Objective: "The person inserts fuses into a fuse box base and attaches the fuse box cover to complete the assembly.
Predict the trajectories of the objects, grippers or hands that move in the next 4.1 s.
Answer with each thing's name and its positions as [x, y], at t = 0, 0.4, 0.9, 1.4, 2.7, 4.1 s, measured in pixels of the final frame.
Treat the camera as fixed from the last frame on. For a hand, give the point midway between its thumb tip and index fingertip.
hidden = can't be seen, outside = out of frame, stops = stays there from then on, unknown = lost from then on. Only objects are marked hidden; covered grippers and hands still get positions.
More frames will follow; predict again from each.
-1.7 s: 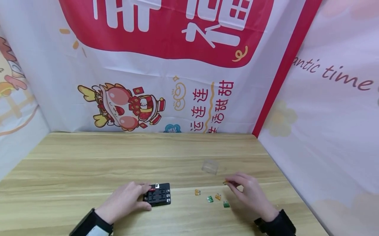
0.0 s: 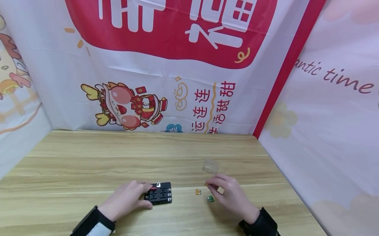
orange blade fuse: [206, 184] [201, 183] [190, 185] [177, 183] [157, 188] hidden
right hand: [204, 186] [199, 184] [188, 185] [175, 185] [155, 189] [150, 193]

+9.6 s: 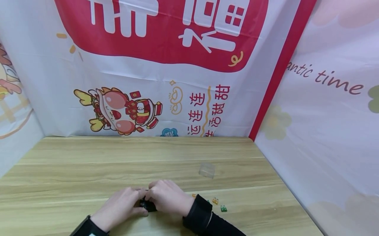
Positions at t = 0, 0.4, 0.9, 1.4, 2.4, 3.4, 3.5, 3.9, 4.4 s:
right hand: [146, 199] [146, 196] [146, 198] [150, 200] [150, 200] [148, 200] [149, 199] [154, 192] [155, 192]

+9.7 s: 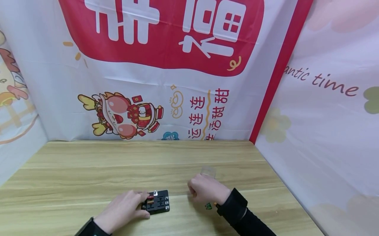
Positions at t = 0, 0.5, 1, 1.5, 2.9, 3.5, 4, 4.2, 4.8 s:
orange blade fuse: hidden [190, 192] [186, 188] [184, 186] [173, 193] [171, 192] [170, 193] [170, 193] hidden
right hand: [193, 194] [188, 191] [182, 185] [180, 185] [170, 192] [168, 193] [167, 193] [167, 193] [161, 197]

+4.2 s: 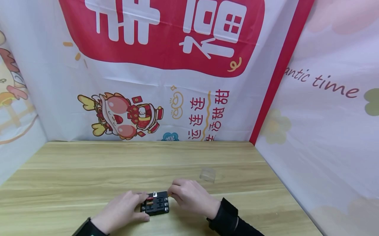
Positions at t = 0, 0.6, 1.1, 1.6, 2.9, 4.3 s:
right hand: [166, 195] [161, 199] [152, 203] [147, 205] [147, 209] [149, 210]

